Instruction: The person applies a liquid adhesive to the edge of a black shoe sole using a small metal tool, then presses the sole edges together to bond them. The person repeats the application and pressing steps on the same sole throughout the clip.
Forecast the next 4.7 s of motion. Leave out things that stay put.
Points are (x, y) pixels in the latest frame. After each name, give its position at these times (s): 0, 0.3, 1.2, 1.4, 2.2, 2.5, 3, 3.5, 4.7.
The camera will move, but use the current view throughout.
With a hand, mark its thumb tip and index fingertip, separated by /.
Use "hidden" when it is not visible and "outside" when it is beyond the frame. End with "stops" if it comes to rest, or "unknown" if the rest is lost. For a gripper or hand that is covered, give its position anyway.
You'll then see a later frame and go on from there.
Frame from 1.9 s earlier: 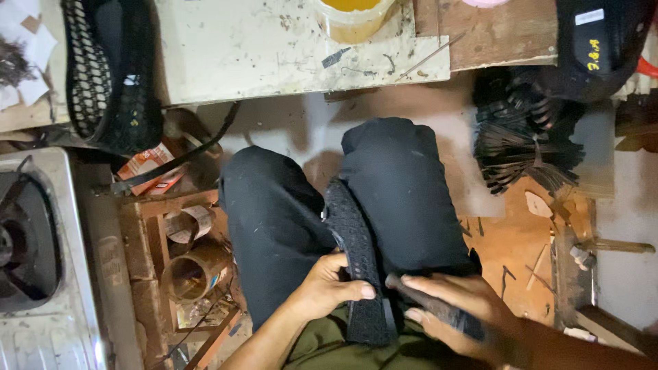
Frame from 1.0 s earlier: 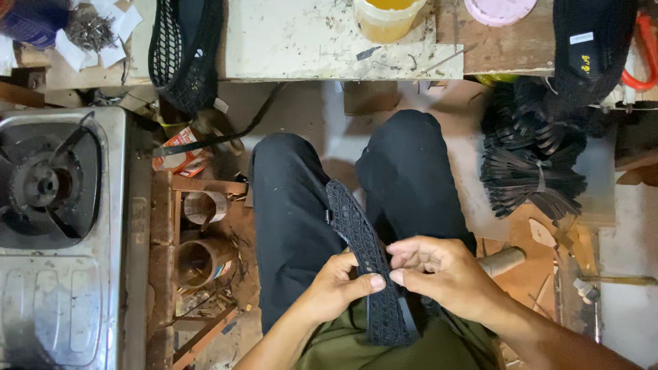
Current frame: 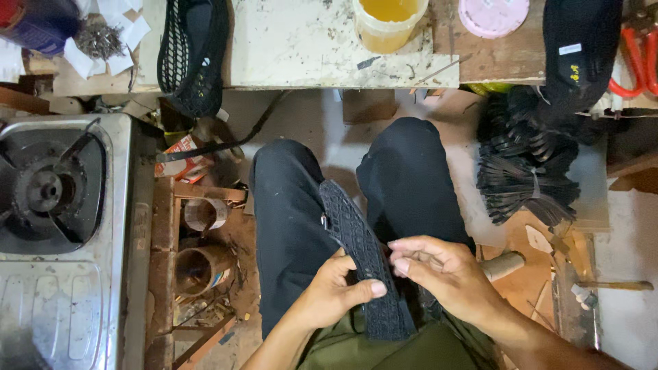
cobbler's hammer with wrapped handle: (485, 272) (485, 272) (485, 272) (485, 272) (486, 291) (465, 253) (461, 226) (468, 242) (463, 265)
left hand: (383, 290)/(383, 279) (372, 269)/(374, 278) (377, 258)/(374, 272) (371, 241)/(379, 251) (372, 224)/(380, 239) (371, 240)/(383, 249) (373, 248)/(375, 260) (373, 248)/(376, 260) (367, 243)/(380, 246)
right hand: (404, 264)/(393, 246) (398, 255)/(393, 257) (401, 253)/(396, 255) (400, 245)/(396, 250) (461, 272)/(445, 253) (434, 250)/(418, 239) (413, 247)/(415, 252) (423, 256)/(440, 272) (435, 288)/(429, 251)

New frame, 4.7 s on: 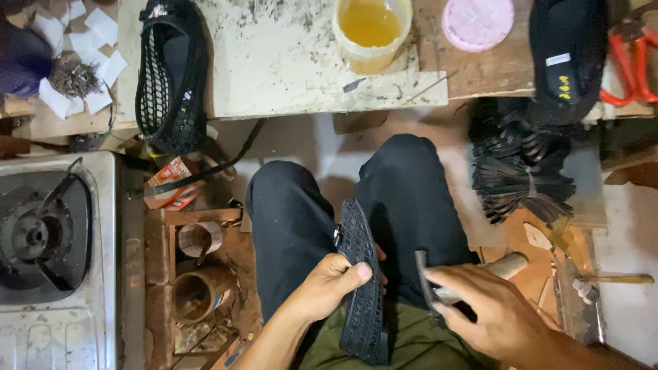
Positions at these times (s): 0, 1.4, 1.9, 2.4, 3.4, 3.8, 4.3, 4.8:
black mesh flat shoe: (363, 283) (379, 279) (372, 274) (361, 316) (371, 311) (371, 310) (369, 317) (377, 315)
cobbler's hammer with wrapped handle: (468, 286) (498, 275) stops
left hand: (369, 267)/(382, 269) (269, 277)/(263, 221) (308, 277)/(283, 231) (326, 288)/(317, 241) (344, 284)/(341, 237) (340, 285)/(340, 235) (340, 293)/(340, 243) (350, 287)/(350, 246)
right hand: (441, 308)/(432, 270) (460, 313)/(448, 263) (457, 295)/(434, 256) (409, 299)/(397, 284) (400, 306)/(395, 295) (404, 298)/(394, 292) (401, 281)/(389, 258) (380, 269)/(369, 248)

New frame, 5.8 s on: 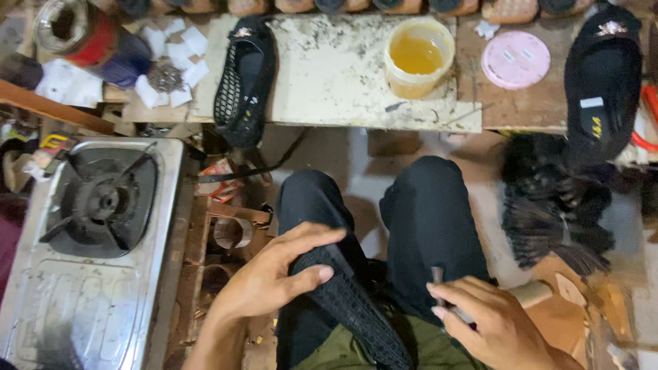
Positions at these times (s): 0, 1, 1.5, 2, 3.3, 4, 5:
black mesh flat shoe: (347, 303) (206, 82) (201, 79) stops
black mesh flat shoe: hidden outside outside outside (343, 301) (349, 304) (369, 291)
cobbler's hammer with wrapped handle: (493, 304) (497, 304) (497, 304) (497, 304) (497, 304) (497, 304) (500, 335)
left hand: (323, 276)/(337, 242) (185, 107)/(210, 95) (189, 265)/(187, 251) outside (342, 281)/(349, 275) (350, 289)/(359, 278) (365, 260)/(377, 261)
right hand: (443, 313)/(436, 286) (424, 305)/(421, 270) unknown

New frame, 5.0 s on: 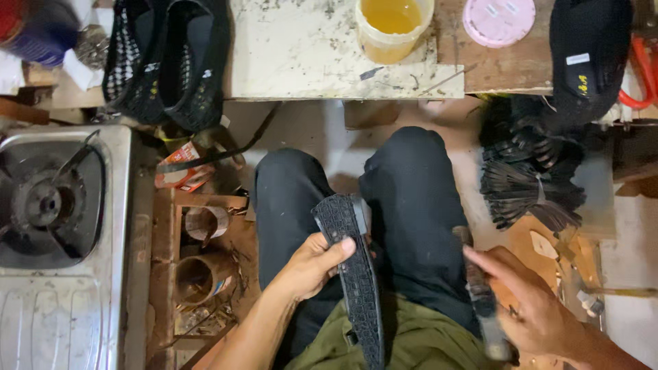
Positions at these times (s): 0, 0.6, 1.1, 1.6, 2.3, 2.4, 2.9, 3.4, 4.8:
black mesh flat shoe: (357, 277) (362, 270) (361, 262) (360, 266) (361, 271) (361, 273) (358, 275) (354, 270) (371, 301)
cobbler's hammer with wrapped handle: (488, 306) (462, 260) (453, 233) (461, 255) (462, 260) (461, 266) (463, 267) (453, 261) (495, 271)
left hand: (351, 245)/(363, 245) (365, 253)/(371, 259) (371, 259)/(374, 257) (367, 279)/(375, 260) (367, 291)/(373, 269) (370, 297)/(376, 271) (363, 301)/(373, 272) (363, 297)/(372, 273) (371, 292)/(382, 266)
right hand: (483, 299)/(460, 251) (423, 257)/(405, 252) (408, 257)/(400, 266) (418, 282)/(435, 292) (415, 290)/(438, 297) (418, 296)/(440, 301) (417, 296)/(441, 307) (409, 288)/(434, 298) (399, 292)/(395, 272)

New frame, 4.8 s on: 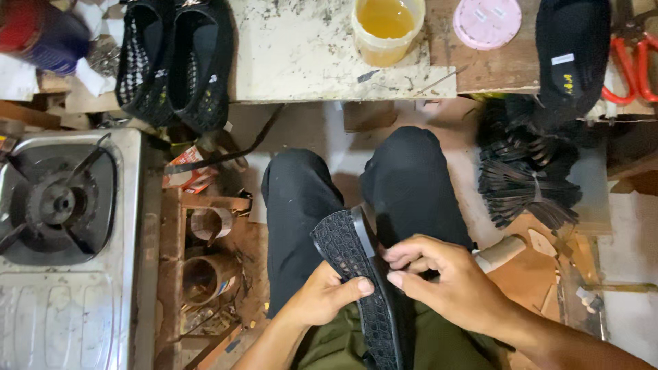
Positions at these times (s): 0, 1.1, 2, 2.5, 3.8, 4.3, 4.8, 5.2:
black mesh flat shoe: (370, 290) (353, 289) (366, 287) (367, 279) (364, 281) (364, 284) (357, 276) (369, 282)
cobbler's hammer with wrapped handle: (488, 260) (465, 267) (461, 270) (453, 261) (446, 258) (453, 258) (471, 287) (479, 267)
left hand: (371, 282)/(381, 259) (349, 261)/(364, 250) (367, 272)/(382, 262) (371, 277)/(384, 268) (373, 269)/(376, 277) (373, 284)/(382, 275) (358, 251)/(375, 249) (364, 261)/(381, 246)
right hand: (397, 282)/(394, 263) (428, 294)/(413, 268) (423, 289)/(410, 259) (419, 291)/(408, 264) (406, 281)/(397, 264) (412, 285)/(400, 263) (460, 311)/(424, 265) (410, 285)/(405, 237)

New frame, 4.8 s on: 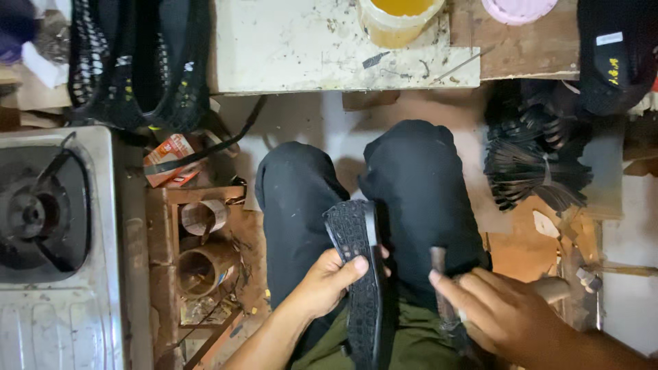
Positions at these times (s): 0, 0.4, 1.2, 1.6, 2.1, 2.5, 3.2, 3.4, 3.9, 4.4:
black mesh flat shoe: (364, 286) (378, 296) (372, 297) (373, 299) (366, 298) (366, 300) (370, 306) (368, 309) (368, 302) (341, 257)
cobbler's hammer with wrapped handle: (488, 303) (498, 281) stops
left hand: (364, 260)/(382, 255) (372, 275)/(390, 256) (366, 276)/(375, 268) (372, 281)/(380, 271) (364, 272)/(376, 265) (363, 268)/(375, 268) (350, 272)/(367, 261) (342, 278)/(363, 260) (346, 262)/(367, 250) (354, 264)/(358, 235)
right hand: (472, 320)/(436, 273) (422, 299)/(416, 247) (394, 286)/(385, 238) (394, 275)/(391, 226) (386, 278)/(383, 226) (385, 280)/(378, 228) (374, 288)/(365, 234) (368, 292)/(359, 237) (370, 274)/(363, 226) (383, 316)/(375, 249)

